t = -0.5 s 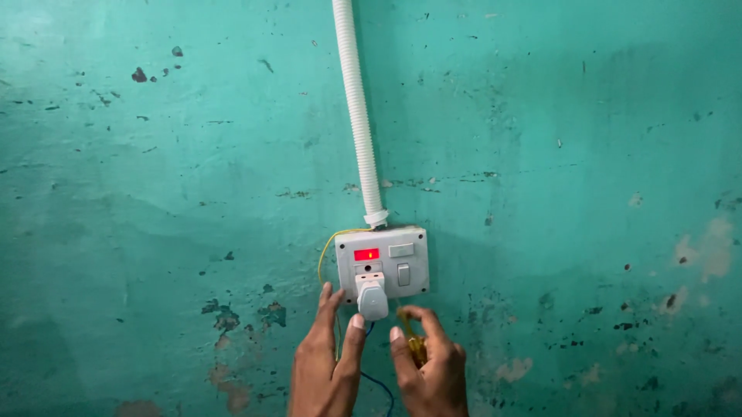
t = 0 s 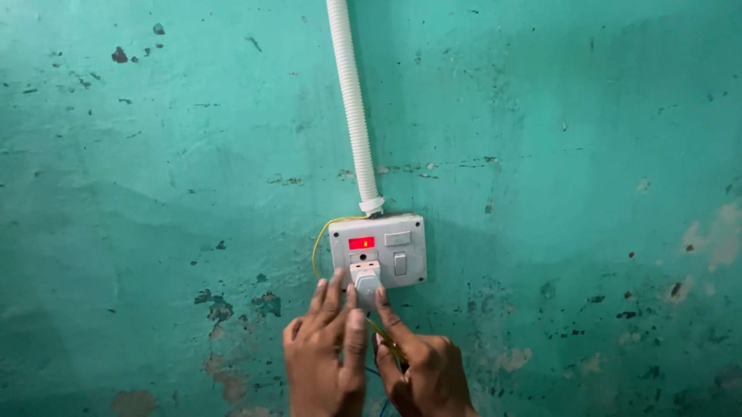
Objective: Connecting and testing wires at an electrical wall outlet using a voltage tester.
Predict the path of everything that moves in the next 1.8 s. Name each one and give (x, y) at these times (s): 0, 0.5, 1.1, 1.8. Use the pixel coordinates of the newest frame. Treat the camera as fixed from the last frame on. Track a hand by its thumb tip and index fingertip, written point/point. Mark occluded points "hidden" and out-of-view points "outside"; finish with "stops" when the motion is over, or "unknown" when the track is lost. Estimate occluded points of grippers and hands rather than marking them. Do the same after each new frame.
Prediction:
yellow voltage tester screwdriver: (388, 342) (415, 319) (605, 193) (485, 224)
left hand: (356, 318)/(350, 287) (324, 299)/(320, 268) (223, 240)/(261, 196) (400, 283)/(382, 240)
right hand: (382, 341)/(380, 287) (403, 315)/(410, 273) (565, 186)/(549, 192) (444, 223)/(444, 230)

